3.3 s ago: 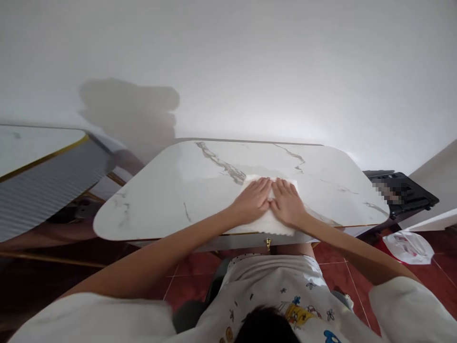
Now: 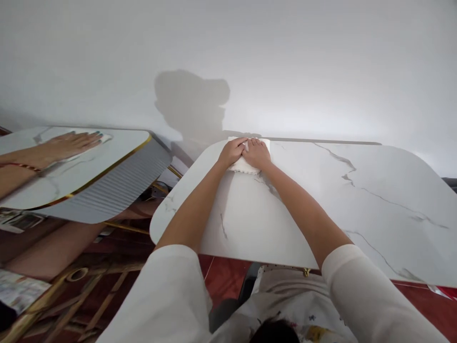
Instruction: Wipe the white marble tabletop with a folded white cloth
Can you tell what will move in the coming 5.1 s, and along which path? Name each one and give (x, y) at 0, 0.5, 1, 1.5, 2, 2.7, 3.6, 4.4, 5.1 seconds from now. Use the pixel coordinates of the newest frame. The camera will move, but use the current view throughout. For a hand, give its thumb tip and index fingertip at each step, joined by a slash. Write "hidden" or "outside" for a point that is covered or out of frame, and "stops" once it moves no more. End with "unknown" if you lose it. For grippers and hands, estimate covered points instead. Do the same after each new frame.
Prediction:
folded white cloth: (247, 156) (248, 147) (233, 177) (215, 226) (256, 184) (261, 148) (256, 185) (275, 184) (276, 148)
left hand: (243, 146)/(250, 139) (247, 135)/(253, 138) (232, 164)/(242, 156) (218, 213)/(230, 194) (254, 172)/(260, 163) (260, 135)/(263, 142) (254, 174)/(261, 165) (275, 173)/(279, 165) (275, 136)/(276, 142)
right hand: (244, 149)/(249, 140) (247, 139)/(251, 136) (229, 170)/(239, 155) (210, 228)/(225, 199) (254, 180)/(257, 164) (261, 139)/(264, 141) (256, 182)/(260, 165) (277, 180)/(276, 164) (276, 138)/(279, 142)

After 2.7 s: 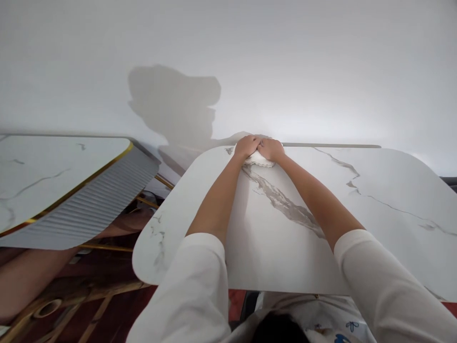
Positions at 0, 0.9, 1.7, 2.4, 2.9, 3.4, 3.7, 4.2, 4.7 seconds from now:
folded white cloth: (258, 153) (257, 196) (277, 194) (275, 153) (276, 160) (281, 235) (304, 247) (296, 173) (290, 154)
left hand: (258, 140)/(260, 147) (255, 185)/(261, 173) (278, 183)/(281, 173) (274, 140)/(274, 146) (275, 151)/(277, 150) (278, 221)/(278, 200) (300, 235)/(302, 210) (294, 160)/(299, 159) (288, 141)/(290, 147)
right hand: (259, 144)/(261, 145) (258, 193)/(260, 174) (280, 190)/(278, 172) (275, 143)/(278, 146) (278, 155)/(279, 145) (283, 229)/(284, 201) (308, 243)/(307, 213) (297, 166)/(299, 153) (291, 142)/(294, 146)

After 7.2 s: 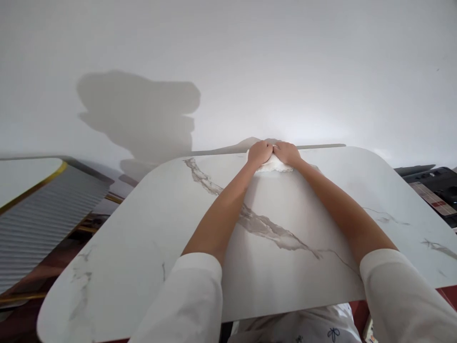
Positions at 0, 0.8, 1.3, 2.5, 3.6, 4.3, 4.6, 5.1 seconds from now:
folded white cloth: (273, 160) (273, 190) (292, 262) (289, 158) (308, 259) (301, 175) (292, 159) (292, 160)
left hand: (269, 146)/(271, 153) (272, 180)/(274, 171) (289, 251)/(287, 220) (286, 146)/(287, 151) (307, 248)/(303, 220) (300, 165)/(301, 162) (294, 148)/(294, 151) (292, 151)/(294, 151)
right hand: (274, 146)/(275, 153) (277, 182)/(277, 168) (295, 254)/(288, 221) (290, 145)/(289, 151) (315, 251)/(307, 220) (304, 167)/(298, 156) (297, 149)/(294, 148) (297, 152)/(293, 147)

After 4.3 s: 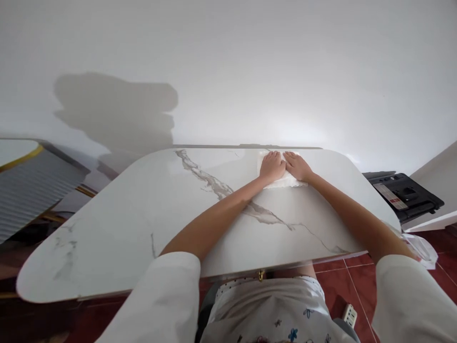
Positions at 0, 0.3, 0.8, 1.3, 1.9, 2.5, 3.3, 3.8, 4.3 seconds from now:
folded white cloth: (283, 171) (276, 157) (276, 158) (277, 194) (303, 221) (289, 163) (292, 163) (302, 212) (315, 204)
left hand: (282, 161)/(283, 159) (278, 147)/(278, 151) (276, 150)/(278, 151) (276, 185)/(279, 175) (302, 209)/(304, 196) (291, 153)/(291, 151) (292, 155)/(293, 151) (302, 204)/(302, 187) (315, 195)/(311, 182)
right hand: (285, 163)/(282, 155) (281, 149)/(278, 149) (280, 151)/(278, 147) (281, 187)/(280, 173) (307, 211)/(301, 193) (293, 155)/(291, 148) (296, 157)/(294, 149) (306, 205)/(303, 187) (317, 195)/(311, 180)

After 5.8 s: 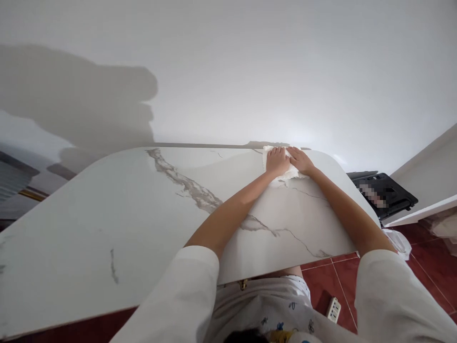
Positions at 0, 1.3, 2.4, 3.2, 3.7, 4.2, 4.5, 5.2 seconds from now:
folded white cloth: (286, 164) (304, 186) (293, 167) (323, 223) (307, 175) (297, 159) (296, 158) (304, 179)
left hand: (285, 155)/(287, 152) (308, 175)/(306, 170) (296, 160)/(293, 153) (329, 216)/(319, 195) (310, 168)/(305, 160) (302, 150)/(297, 149) (301, 148)/(297, 150) (308, 173)/(305, 166)
right hand: (289, 157)/(285, 149) (310, 175)/(304, 166) (297, 161)/(294, 152) (329, 213)/(319, 194) (311, 167)/(305, 158) (303, 150)/(297, 147) (303, 148)/(296, 148) (311, 172)/(305, 162)

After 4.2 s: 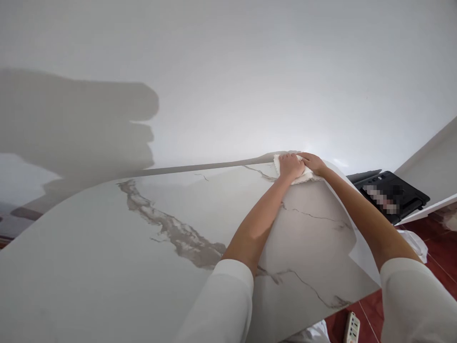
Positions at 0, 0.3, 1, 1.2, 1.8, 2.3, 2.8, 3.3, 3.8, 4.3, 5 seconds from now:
folded white cloth: (296, 169) (295, 167) (306, 193) (320, 219) (333, 205) (309, 173) (307, 165) (326, 172) (356, 207) (342, 268) outside
left hand: (300, 159)/(295, 158) (298, 157)/(295, 158) (310, 188)/(306, 178) (325, 214)/(317, 198) (342, 198)/(328, 183) (315, 165)/(308, 157) (315, 156)/(309, 157) (334, 166)/(327, 161) (369, 204)/(360, 191) (352, 265)/(341, 231) outside/(64, 300)
right hand: (301, 159)/(293, 156) (300, 156)/(293, 156) (313, 184)/(305, 173) (327, 207)/(316, 192) (338, 192)/(327, 180) (314, 162)/(308, 155) (314, 155)/(307, 154) (333, 164)/(328, 158) (368, 200)/(359, 187) (352, 260)/(342, 230) outside/(61, 324)

